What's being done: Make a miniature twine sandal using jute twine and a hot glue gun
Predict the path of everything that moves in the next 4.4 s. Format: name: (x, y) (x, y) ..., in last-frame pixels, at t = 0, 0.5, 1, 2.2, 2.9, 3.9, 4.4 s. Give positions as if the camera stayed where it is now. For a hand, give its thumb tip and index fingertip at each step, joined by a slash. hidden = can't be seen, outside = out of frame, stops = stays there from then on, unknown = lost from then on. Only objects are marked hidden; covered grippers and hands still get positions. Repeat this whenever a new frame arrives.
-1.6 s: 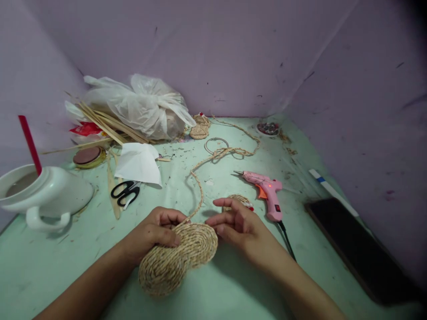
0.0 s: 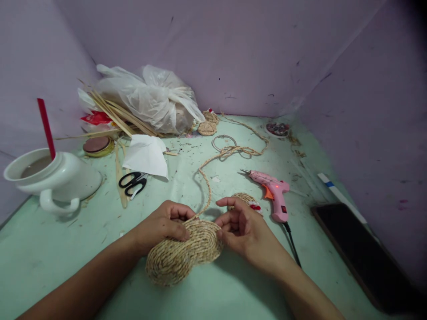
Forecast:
plain coiled twine sole: (183, 251) (183, 251) (183, 251) (184, 251) (186, 251) (203, 248) hidden
left hand: (189, 239)/(199, 227) (189, 240)/(200, 227) (189, 240)/(200, 228) (190, 240)/(201, 226) (190, 240)/(200, 228) (200, 221)/(204, 220) (125, 182)/(132, 185)
right hand: (216, 235)/(217, 207) (214, 235)/(216, 207) (214, 236)/(216, 207) (213, 235)/(215, 209) (210, 234)/(213, 207) (206, 230)/(207, 213) unknown

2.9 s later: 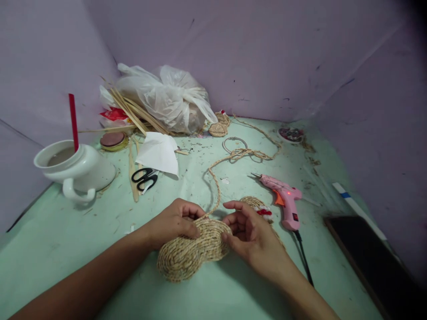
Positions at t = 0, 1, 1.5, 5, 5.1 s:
plain coiled twine sole: (194, 249) (212, 247) hidden (229, 249) (228, 248)
black-handled scissors: (146, 178) (146, 178) (148, 177) (188, 233) (186, 234)
left hand: (199, 238)/(209, 227) (212, 220)/(214, 220) (139, 177)/(145, 180) (196, 245)/(199, 242) (197, 244)/(198, 243)

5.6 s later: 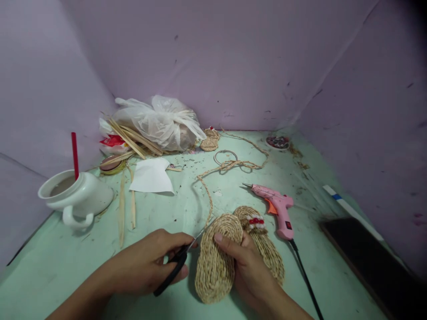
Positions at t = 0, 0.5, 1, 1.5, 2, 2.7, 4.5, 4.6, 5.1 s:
plain coiled twine sole: (218, 258) (216, 259) (214, 263) (215, 262) (216, 264) (218, 259) (204, 229) (204, 229) (199, 223)
black-handled scissors: (181, 256) (185, 258) (185, 261) (186, 260) (185, 265) (187, 252) (177, 171) stops
pink hot glue gun: (276, 204) (276, 204) (276, 204) (276, 204) (276, 204) (276, 204) hidden (277, 206) (299, 196)
left hand: (185, 268)/(194, 268) (180, 274)/(184, 279) (180, 280)/(183, 278) (183, 281)/(182, 276) (178, 283)/(183, 278) (179, 276)/(189, 268) (190, 230)/(193, 237) (190, 230)/(193, 237) (185, 227)/(189, 232)
right hand: (215, 234)/(214, 227) (216, 234)/(215, 226) (212, 240)/(213, 236) (213, 240)/(215, 236) (210, 245)/(213, 240) (213, 241)/(215, 236) unknown

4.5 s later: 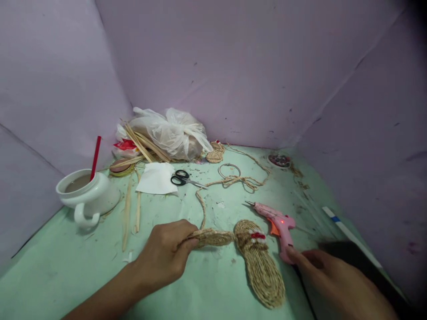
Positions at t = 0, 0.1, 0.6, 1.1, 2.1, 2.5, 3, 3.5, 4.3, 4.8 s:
plain coiled twine sole: (208, 238) (208, 238) (203, 232) (205, 235) (206, 237) (206, 237) (205, 236) (206, 237) (206, 237) (198, 239)
pink hot glue gun: hidden (278, 223) (299, 214) (283, 241) (268, 245) (266, 245) (268, 243) (273, 242) (275, 240) (279, 223)

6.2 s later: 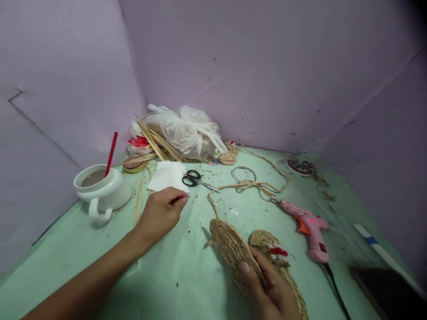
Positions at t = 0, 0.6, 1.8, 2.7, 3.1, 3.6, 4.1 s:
plain coiled twine sole: (235, 256) (245, 248) (245, 257) (240, 279) (239, 283) (241, 260) (238, 261)
long jute twine strand: (248, 185) (251, 191) stops
left hand: (187, 198)/(189, 202) (205, 195)/(204, 201) (220, 231)/(225, 237) (235, 250)/(232, 253) (231, 254)/(228, 258) (225, 249)/(223, 253) (224, 253)/(228, 258)
right hand: (241, 262)/(236, 248) (249, 262)/(246, 238) (250, 261)/(252, 251) (250, 253)/(251, 264) (248, 258)/(248, 268) (249, 264)/(243, 264) (242, 264)/(235, 264)

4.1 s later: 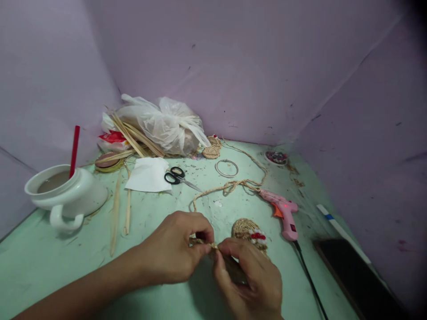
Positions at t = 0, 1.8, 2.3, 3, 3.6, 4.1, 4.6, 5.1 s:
plain coiled twine sole: (219, 252) (203, 248) (204, 246) (213, 250) (215, 251) (215, 250) (214, 245) (216, 242)
short thin bamboo strip: (128, 211) (129, 207) (173, 216) (220, 217) (211, 223) (225, 223) stops
left hand: (206, 247)/(210, 251) (126, 216)/(120, 228) (154, 252)/(150, 270) (193, 251)/(206, 257) (201, 246)/(213, 243) (202, 242)/(208, 250) (211, 243)/(210, 247) (214, 251)/(211, 246)
right hand: (223, 255)/(217, 255) (210, 253)/(208, 247) (213, 248)/(209, 247) (215, 247)/(209, 247) (215, 248)/(210, 247) (220, 251)/(210, 245) (221, 252)/(211, 247) (223, 248)/(213, 242)

